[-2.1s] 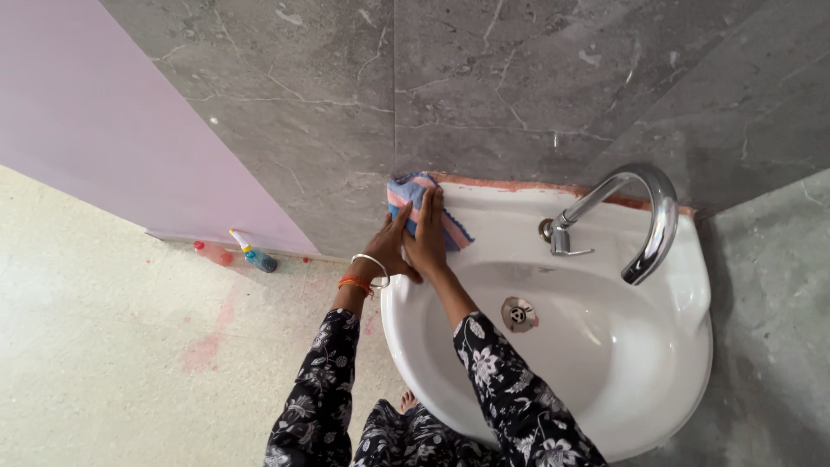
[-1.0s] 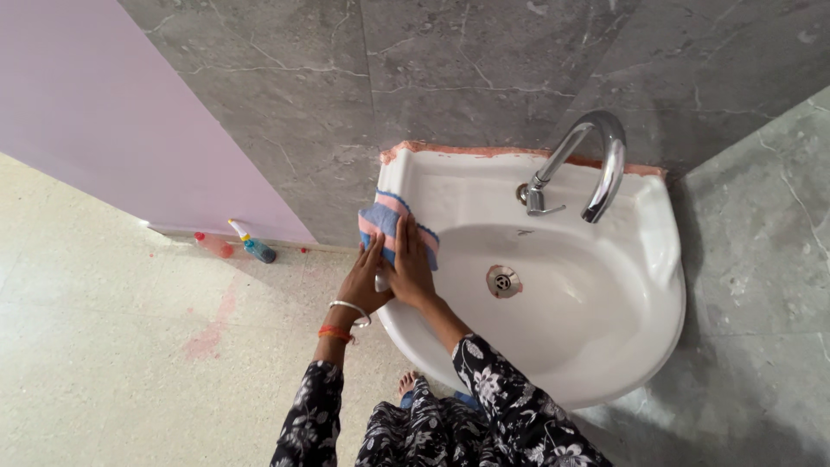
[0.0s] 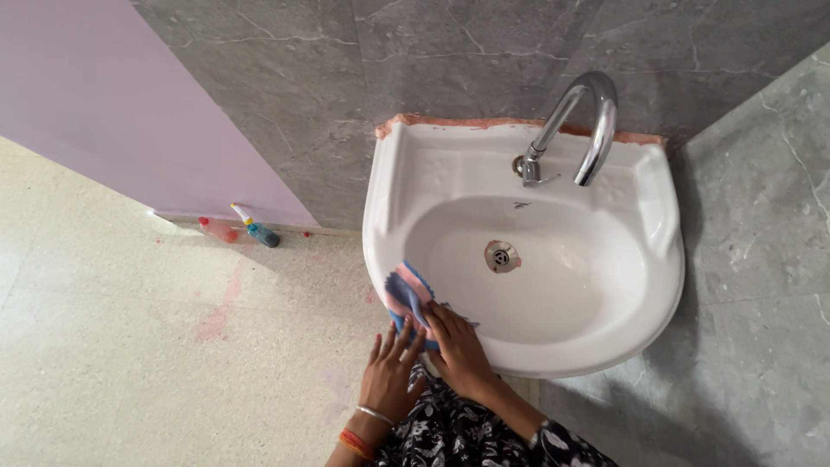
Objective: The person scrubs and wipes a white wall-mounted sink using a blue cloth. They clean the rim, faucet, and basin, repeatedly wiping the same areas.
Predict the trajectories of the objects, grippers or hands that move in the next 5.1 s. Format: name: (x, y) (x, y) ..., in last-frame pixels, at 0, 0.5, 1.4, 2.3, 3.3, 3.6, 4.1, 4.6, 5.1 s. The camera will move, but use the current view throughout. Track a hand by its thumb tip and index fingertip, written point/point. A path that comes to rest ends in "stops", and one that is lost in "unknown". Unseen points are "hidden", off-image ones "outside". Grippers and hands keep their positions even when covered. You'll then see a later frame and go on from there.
blue and pink striped cloth: (414, 298) (510, 339) (595, 330) (617, 227) (609, 182) (576, 186) (572, 186) (560, 183) (561, 195)
left hand: (422, 379)/(422, 327) (478, 407)/(496, 366) (569, 389)/(590, 356) (625, 270)/(633, 234) (596, 212)/(599, 185) (564, 216)/(563, 189) (563, 231)/(561, 196) (543, 214)/(538, 179) (551, 231)/(547, 201)
right hand: (429, 349)/(428, 308) (497, 389)/(504, 348) (594, 373)/(614, 340) (627, 257)/(660, 228) (620, 196)/(631, 178) (576, 210)/(586, 189) (570, 213)/(580, 200) (549, 204)/(559, 181) (562, 225)/(559, 197)

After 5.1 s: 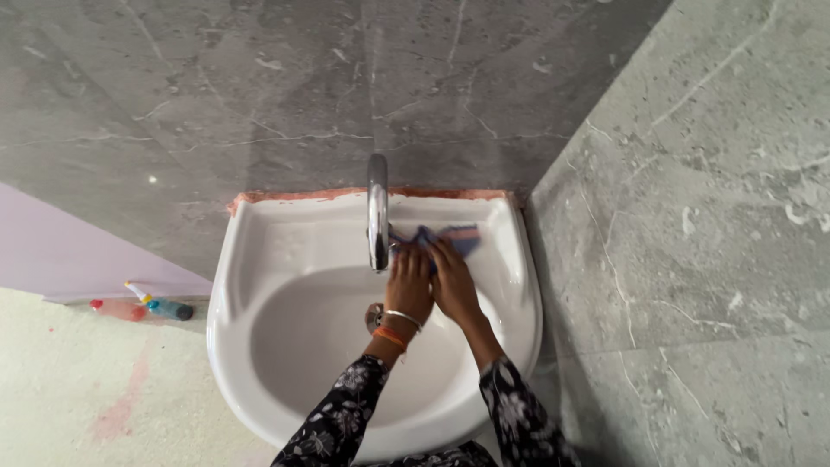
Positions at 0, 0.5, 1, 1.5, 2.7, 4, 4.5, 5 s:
blue and pink striped cloth: (436, 243) (458, 226) (460, 210) (435, 230) (455, 238) (332, 225) (332, 222) (303, 233)
left hand: (430, 280)/(423, 250) (464, 258)/(453, 226) (442, 249)/(437, 217) (430, 263)/(430, 230) (448, 276)/(451, 242) (348, 271)/(341, 233) (339, 262)/(334, 223) (311, 271)/(297, 233)
right hand: (439, 272)/(433, 246) (476, 244)/(471, 226) (452, 221)/(456, 206) (439, 238)/(441, 228) (451, 269)/(460, 242) (349, 258)/(349, 231) (338, 234)/(344, 225) (313, 254)/(309, 228)

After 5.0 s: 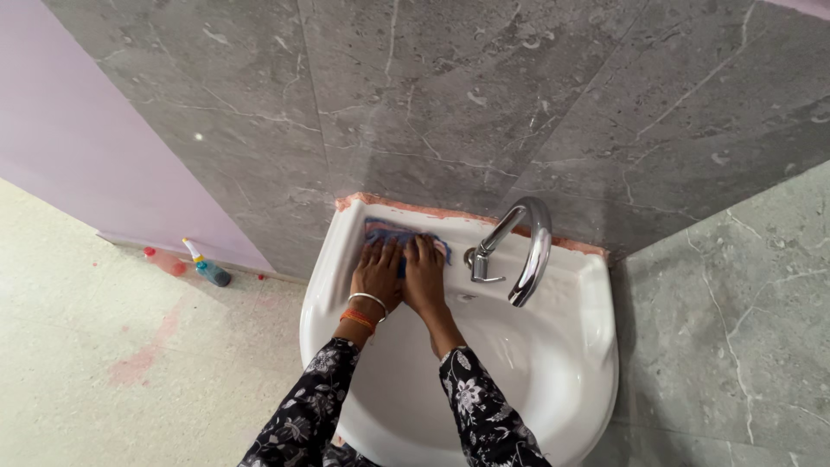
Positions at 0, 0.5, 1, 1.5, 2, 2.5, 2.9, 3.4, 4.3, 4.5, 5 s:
blue and pink striped cloth: (402, 244) (395, 245) (386, 247) (350, 290) (358, 274) (361, 243) (364, 217) (363, 218) (365, 254) (361, 272) (352, 316)
left hand: (399, 283)/(397, 243) (395, 300)/(382, 259) (393, 309)/(378, 265) (358, 339)/(348, 301) (356, 317)/(349, 280) (357, 276)/(346, 233) (363, 237)/(353, 201) (363, 236)/(358, 198) (359, 278)/(350, 239) (357, 299)/(347, 264) (358, 345)/(350, 310)
right hand: (406, 267)/(408, 241) (396, 274)/(388, 251) (391, 276)/(378, 249) (364, 325)/(355, 292) (359, 305)/(362, 272) (360, 269)/(362, 229) (366, 236)/(374, 205) (365, 234)/(374, 207) (361, 276)/(374, 238) (356, 300)/(367, 263) (357, 351)/(364, 312)

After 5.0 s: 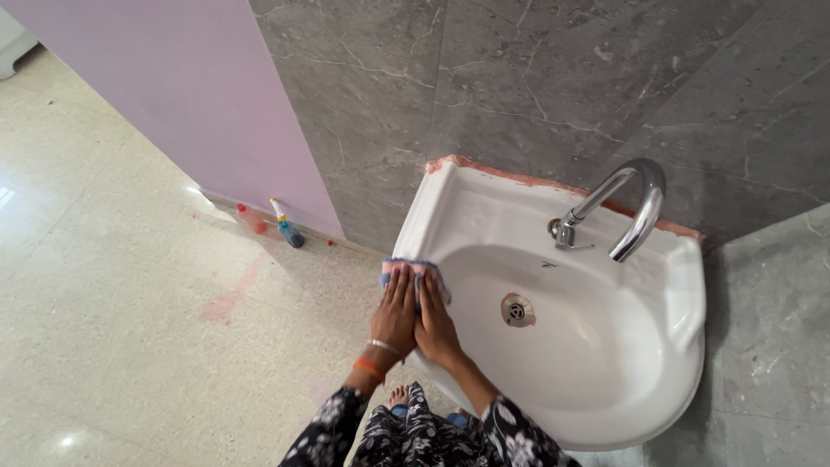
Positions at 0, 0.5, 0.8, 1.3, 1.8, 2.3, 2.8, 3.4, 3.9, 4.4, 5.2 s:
blue and pink striped cloth: (414, 276) (417, 306) (428, 325) (444, 345) (494, 399) (492, 396) (511, 403) (559, 413) (600, 408) (602, 408) (642, 367)
left hand: (418, 304)/(413, 270) (429, 345)/(428, 305) (436, 368)/(439, 325) (457, 394)/(459, 347) (486, 428)/(492, 388) (477, 420)/(483, 384) (506, 440)/(503, 394) (552, 456)/(546, 402) (602, 449)/(584, 403) (580, 445)/(586, 396) (632, 399)/(645, 362)
right hand: (416, 311)/(424, 275) (420, 349)/(436, 317) (425, 370)/(444, 339) (443, 394)/(463, 357) (480, 431)/(501, 393) (482, 439)/(502, 395) (510, 451)/(524, 401) (555, 458)/(565, 404) (604, 444)/(593, 393) (596, 451)/(622, 407) (642, 403)/(665, 376)

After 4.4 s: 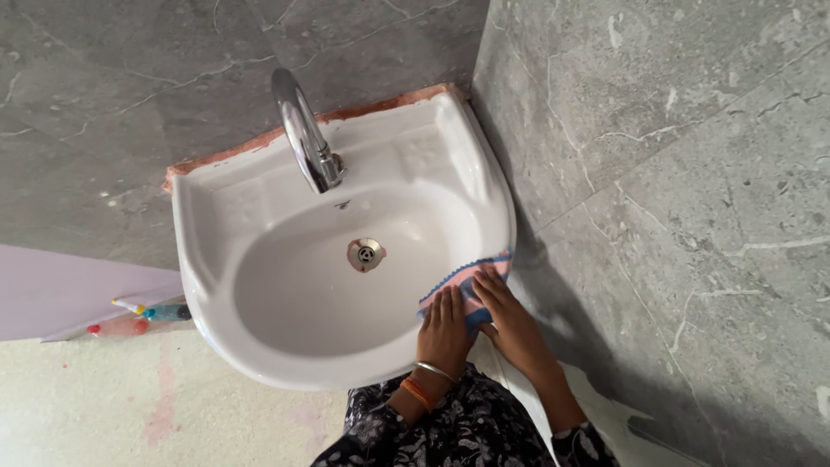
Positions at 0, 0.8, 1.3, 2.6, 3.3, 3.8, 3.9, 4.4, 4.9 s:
blue and pink striped cloth: (467, 288) (483, 230) (480, 205) (471, 169) (472, 176) (487, 209) (489, 199) (466, 169) (457, 136)
left hand: (472, 327)/(452, 286) (492, 262)/(484, 224) (492, 232)/(481, 195) (479, 193)/(467, 158) (482, 199)/(471, 167) (485, 239)/(472, 199) (490, 230)/(472, 192) (474, 195)/(459, 165) (464, 161)/(448, 135)
right hand: (477, 326)/(473, 279) (499, 259)/(502, 225) (497, 231)/(504, 198) (484, 188)/(495, 159) (484, 195)/(500, 169) (487, 243)/(489, 223) (490, 231)/(491, 212) (476, 192)/(494, 159) (459, 147)/(479, 118)

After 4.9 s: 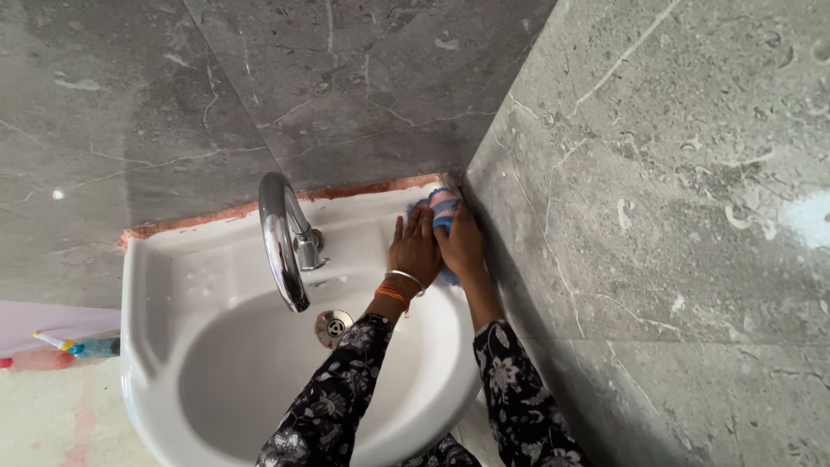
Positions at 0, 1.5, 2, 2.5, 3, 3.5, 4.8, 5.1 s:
blue and pink striped cloth: (437, 214) (354, 212) (368, 226) (406, 229) (418, 259) (372, 231) (262, 253) (262, 233)
left hand: (442, 241)/(428, 211) (368, 269)/(347, 244) (367, 258)/(347, 229) (401, 261)/(397, 228) (410, 290)/(411, 261) (376, 269)/(359, 240) (282, 299)/(262, 258) (287, 292)/(277, 258)
right hand: (438, 225)/(461, 197) (335, 248)/(313, 217) (362, 246)/(368, 220) (402, 252)/(414, 227) (419, 286)/(425, 261) (369, 243)/(374, 219) (273, 250)/(277, 221) (246, 254)/(267, 222)

